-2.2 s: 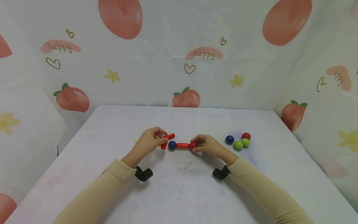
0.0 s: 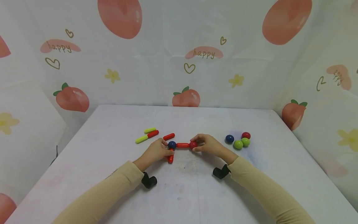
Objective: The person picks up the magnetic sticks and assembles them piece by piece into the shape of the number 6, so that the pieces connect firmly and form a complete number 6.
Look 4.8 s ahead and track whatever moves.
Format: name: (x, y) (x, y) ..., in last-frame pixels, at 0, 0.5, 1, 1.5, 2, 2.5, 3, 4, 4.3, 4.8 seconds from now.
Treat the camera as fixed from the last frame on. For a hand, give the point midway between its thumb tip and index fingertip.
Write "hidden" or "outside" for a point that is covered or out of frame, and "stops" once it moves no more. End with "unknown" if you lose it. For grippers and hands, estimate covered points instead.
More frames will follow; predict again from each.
blue magnetic ball: (229, 139) (229, 139) (229, 139) (229, 139) (229, 139) (229, 139) (229, 139) (225, 128) (217, 130) (200, 144)
right hand: (190, 146) (190, 146) (190, 145) (205, 129) (225, 123) (228, 133) (226, 139) (224, 127) (215, 130) (197, 144)

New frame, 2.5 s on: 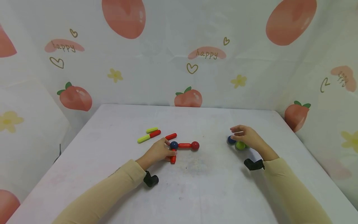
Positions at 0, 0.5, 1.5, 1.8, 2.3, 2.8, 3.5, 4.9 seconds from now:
blue magnetic ball: (231, 140) (231, 140) (228, 129) (220, 131) (202, 144) (186, 161) (177, 167) (174, 167)
right hand: (230, 134) (228, 139) (226, 128) (218, 131) (200, 144) (183, 161) (173, 168) (171, 168)

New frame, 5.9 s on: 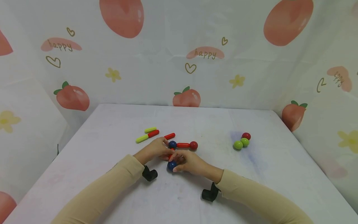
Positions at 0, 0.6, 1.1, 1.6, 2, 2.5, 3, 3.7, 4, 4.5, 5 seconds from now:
red magnetic stick: (169, 136) (169, 136) (169, 136) (169, 136) (169, 136) (169, 136) (169, 136) (170, 136) (166, 129) (160, 142) (160, 173)
left hand: (169, 150) (169, 150) (169, 150) (169, 150) (168, 147) (165, 133) (169, 136) (168, 138) (165, 128) (161, 142) (161, 175)

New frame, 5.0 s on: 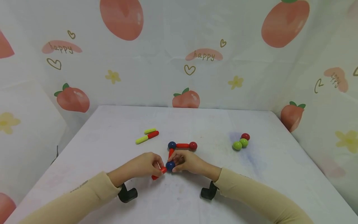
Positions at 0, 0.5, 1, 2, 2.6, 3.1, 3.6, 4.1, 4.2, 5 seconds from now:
red magnetic stick: (159, 173) (165, 181) (168, 181) stops
left hand: (160, 175) (165, 182) (167, 180) stops
right hand: (168, 167) (168, 167) (168, 167) (168, 167) (170, 166) (190, 143) (227, 122) (245, 125) (245, 126) (242, 133)

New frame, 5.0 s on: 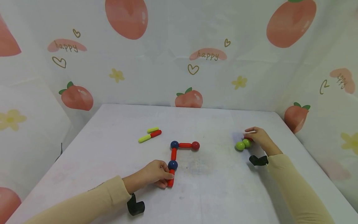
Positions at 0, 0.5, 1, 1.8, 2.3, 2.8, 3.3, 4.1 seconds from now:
red magnetic ball: (248, 138) (248, 137) (249, 130) (228, 132) (213, 141) (195, 160) (181, 178) (173, 192)
right hand: (245, 134) (246, 134) (247, 126) (225, 128) (208, 140) (190, 160) (176, 181) (169, 194)

